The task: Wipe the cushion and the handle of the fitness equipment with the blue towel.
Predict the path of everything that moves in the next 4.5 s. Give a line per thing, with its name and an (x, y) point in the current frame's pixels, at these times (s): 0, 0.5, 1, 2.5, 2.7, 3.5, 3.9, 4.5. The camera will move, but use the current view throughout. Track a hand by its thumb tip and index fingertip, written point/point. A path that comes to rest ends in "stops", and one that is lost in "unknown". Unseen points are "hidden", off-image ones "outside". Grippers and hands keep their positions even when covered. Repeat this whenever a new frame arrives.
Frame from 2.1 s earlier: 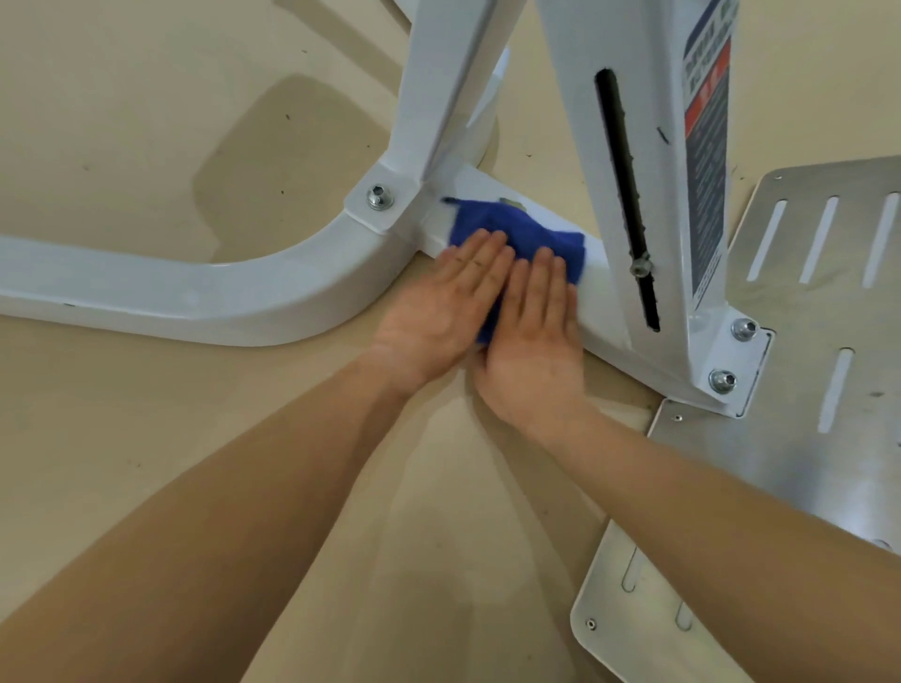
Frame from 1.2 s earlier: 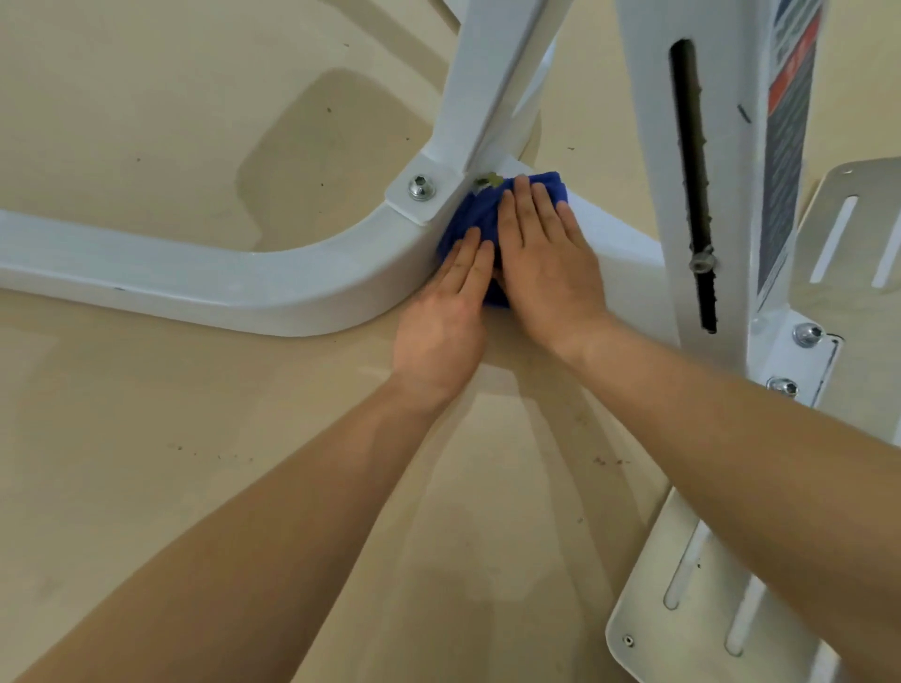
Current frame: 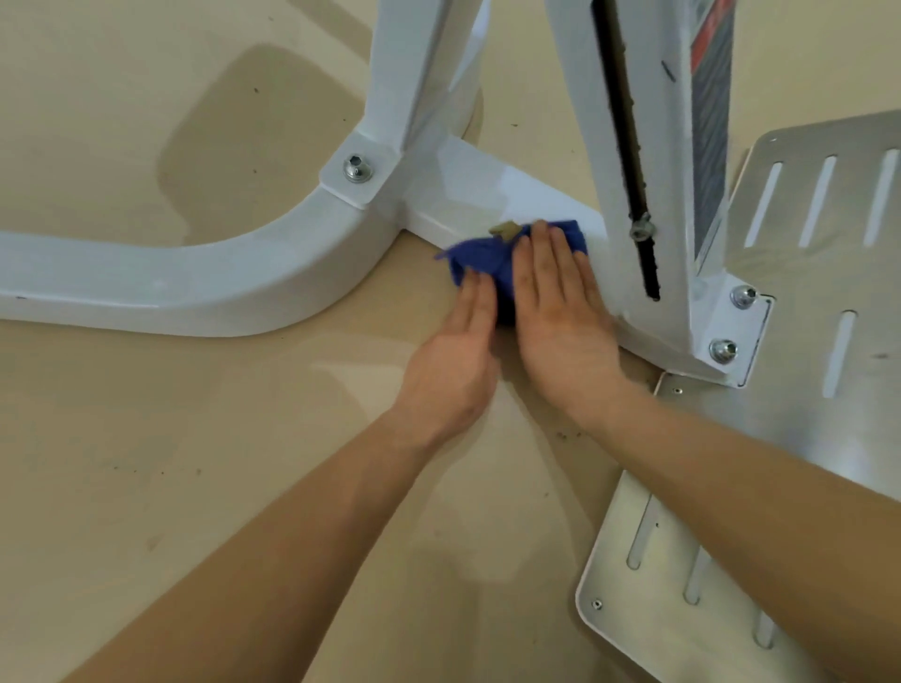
blue towel: (514, 265) (549, 295) (573, 306) (669, 333) (652, 283) (599, 23) outside outside
left hand: (480, 343)/(484, 265) (518, 363)/(544, 304) (538, 303)/(547, 272) (636, 314)/(618, 306) (599, 262)/(593, 241) outside outside unknown
right hand: (535, 292)/(535, 238) (571, 328)/(565, 274) (603, 349)/(581, 322) (683, 326)/(708, 323) (674, 261)/(703, 248) outside outside unknown

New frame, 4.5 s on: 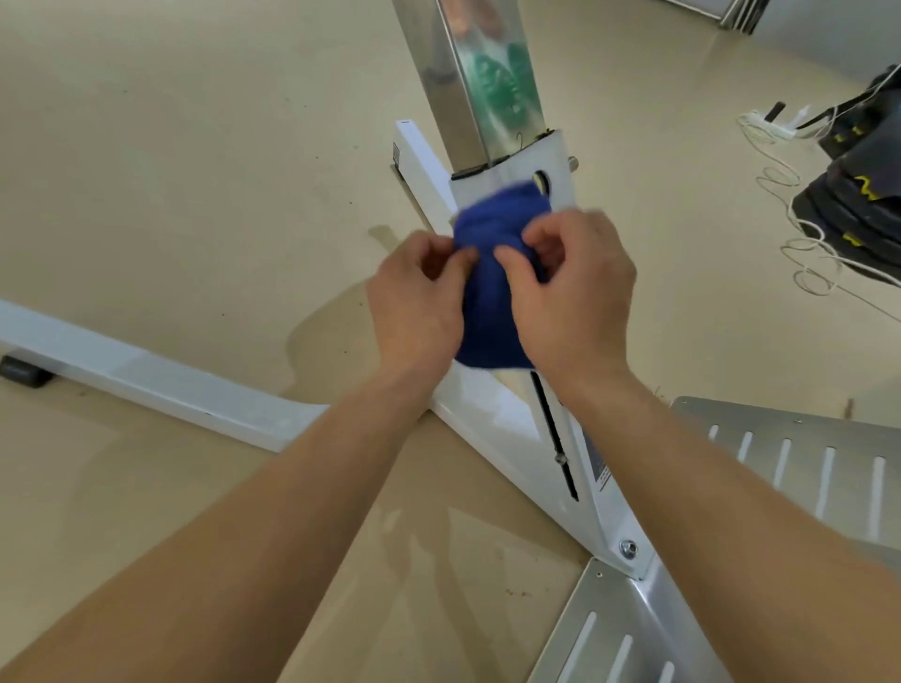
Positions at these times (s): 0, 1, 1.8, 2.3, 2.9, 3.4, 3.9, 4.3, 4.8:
blue towel: (498, 277) (554, 451) (573, 498) (583, 525) (556, 505) (496, 474) (451, 529) (519, 637) outside
left hand: (466, 250)/(467, 256) (521, 427)/(525, 425) (542, 476)/(538, 476) (551, 509)/(553, 512) (530, 489)/(523, 483) (480, 449)/(487, 438) (431, 510)/(459, 492) (427, 610)/(423, 566) outside
right hand: (510, 253)/(528, 250) (569, 441)/(583, 442) (594, 492)/(605, 496) (602, 526)/(608, 533) (569, 520)/(578, 525) (517, 480)/(516, 471) (450, 546)/(455, 512) (543, 642)/(534, 610) outside

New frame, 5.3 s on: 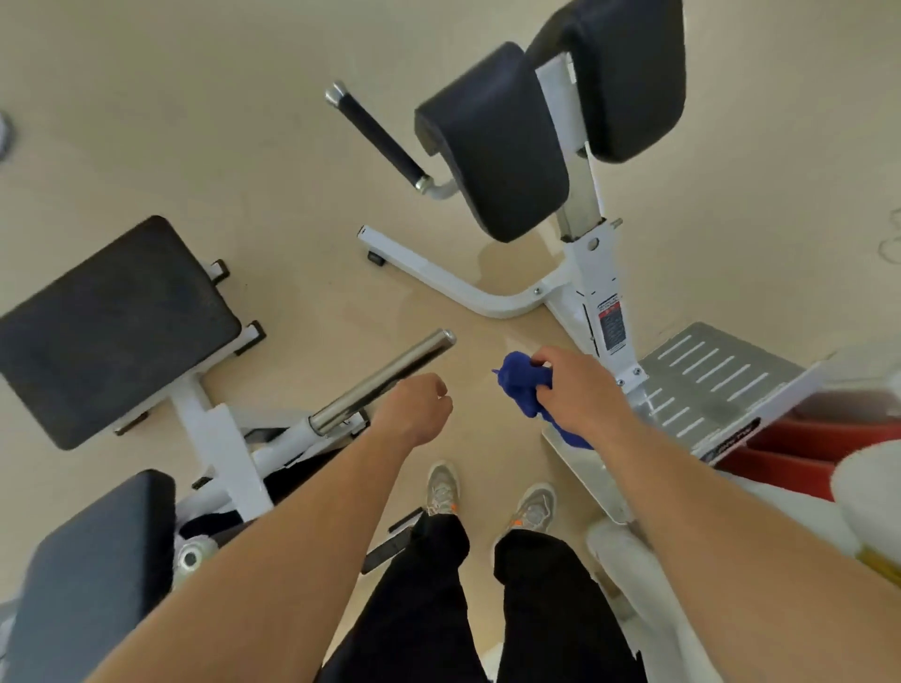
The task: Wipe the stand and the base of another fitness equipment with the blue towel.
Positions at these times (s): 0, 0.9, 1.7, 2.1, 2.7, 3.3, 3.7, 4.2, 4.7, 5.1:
blue towel: (528, 389) (175, 341) (135, 401) (178, 477) (205, 458) (219, 457) (236, 496) (208, 446) (214, 424) (218, 458)
left hand: (443, 394)/(442, 387) (113, 401)/(130, 392) (173, 514)/(190, 506) (206, 482)/(197, 496) (225, 465)/(230, 469) (230, 448)/(209, 475) (255, 481)/(233, 512) (224, 433)/(205, 456) (201, 446)/(197, 455) (228, 457)/(206, 475)
right hand: (549, 382)/(533, 363) (186, 310)/(160, 315) (113, 371)/(107, 407) (156, 462)/(141, 493) (206, 437)/(189, 458) (213, 437)/(199, 455) (237, 470)/(213, 496) (219, 420)/(190, 440) (197, 432)/(203, 427) (216, 442)/(194, 456)

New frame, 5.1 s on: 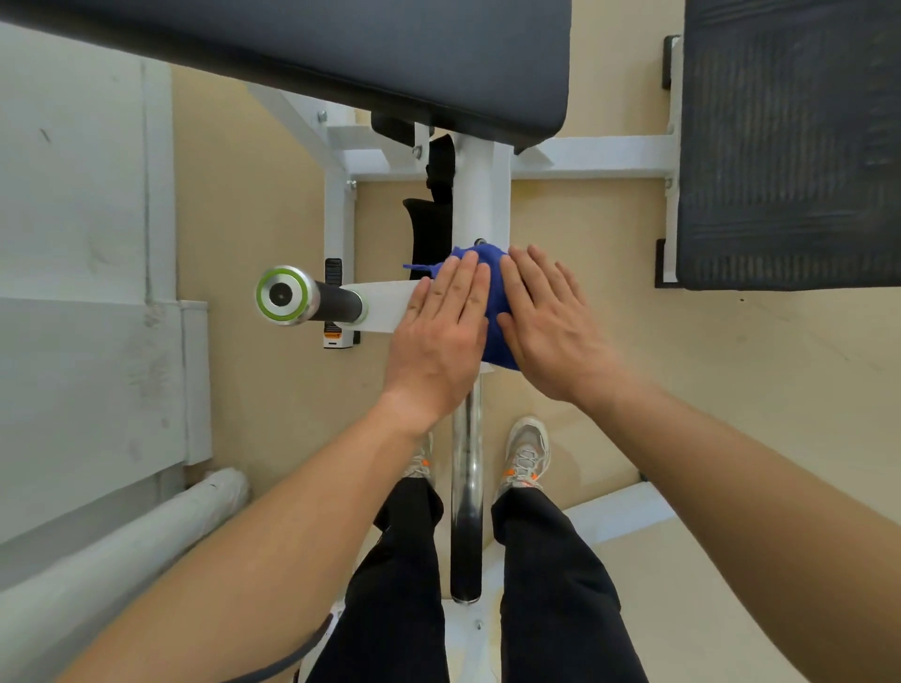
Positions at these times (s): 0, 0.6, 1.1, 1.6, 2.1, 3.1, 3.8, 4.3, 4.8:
blue towel: (486, 296) (525, 308) (521, 306) (493, 290) (420, 287) (262, 400) (299, 345) (326, 304) (336, 296)
left hand: (476, 315)/(475, 266) (493, 356)/(532, 317) (484, 357)/(510, 313) (499, 341)/(490, 291) (408, 337)/(418, 296) (246, 430)/(253, 396) (280, 340)/(270, 321) (309, 296)/(306, 291) (322, 285)/(326, 287)
right hand: (508, 310)/(514, 258) (538, 359)/(567, 316) (522, 362)/(548, 305) (516, 331)/(525, 274) (444, 329)/(450, 273) (280, 402)/(280, 396) (302, 335)/(300, 332) (333, 288)/(331, 283) (337, 292)/(339, 288)

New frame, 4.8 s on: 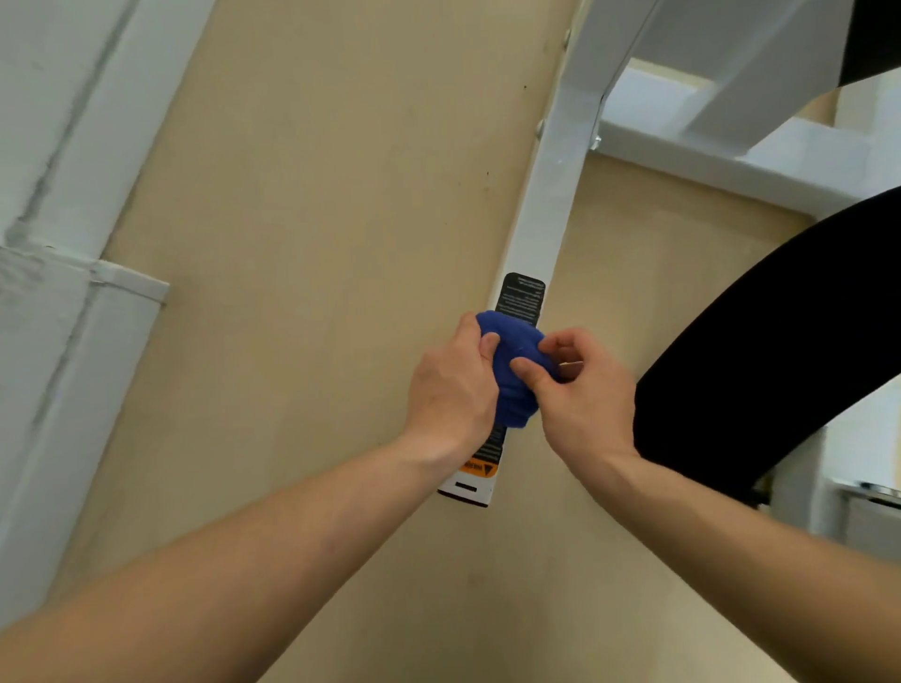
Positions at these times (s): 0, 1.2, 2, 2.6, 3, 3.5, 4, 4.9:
blue towel: (512, 366) (491, 428) (484, 440) (539, 250) (543, 224) (542, 233) (564, 159) (542, 237)
left hand: (486, 329)/(482, 337) (465, 392)/(473, 414) (461, 400)/(463, 404) (517, 208)/(517, 237) (531, 181)/(525, 210) (530, 191)/(534, 207) (556, 117)/(558, 136) (540, 196)/(522, 190)
right hand: (516, 357)/(539, 351) (493, 417)/(524, 420) (492, 430)/(516, 424) (555, 228)/(566, 234) (565, 204)/(571, 198) (562, 215)/(570, 217) (587, 142)/(596, 148) (551, 229)/(590, 190)

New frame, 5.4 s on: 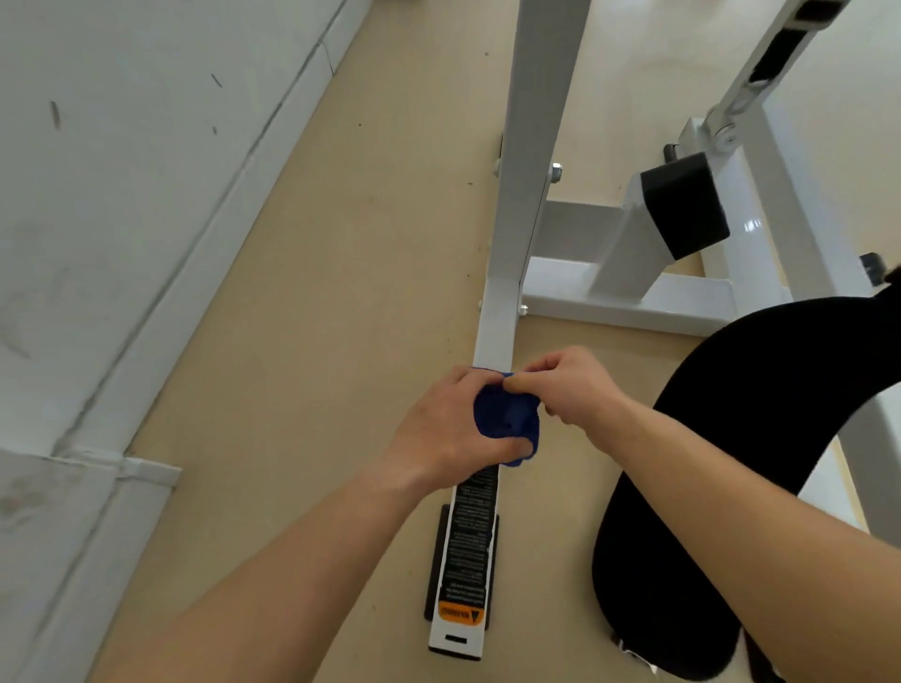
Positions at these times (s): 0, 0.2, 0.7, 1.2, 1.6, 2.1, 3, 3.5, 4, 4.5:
blue towel: (505, 417) (496, 413) (539, 228) (560, 1) outside outside (531, 134) (537, 106) (525, 187) (516, 234)
left hand: (526, 444)/(512, 384) (498, 390)/(507, 379) (490, 182)/(488, 193) outside outside outside (506, 88)/(511, 121) (505, 78)/(518, 86) (499, 164)/(508, 184) (494, 203)/(491, 224)
right hand: (504, 380)/(513, 388) (505, 348)/(505, 370) (583, 208)/(594, 227) outside outside outside (568, 97)/(554, 87) (573, 77)/(567, 45) (552, 160)/(543, 168) (539, 205)/(542, 211)

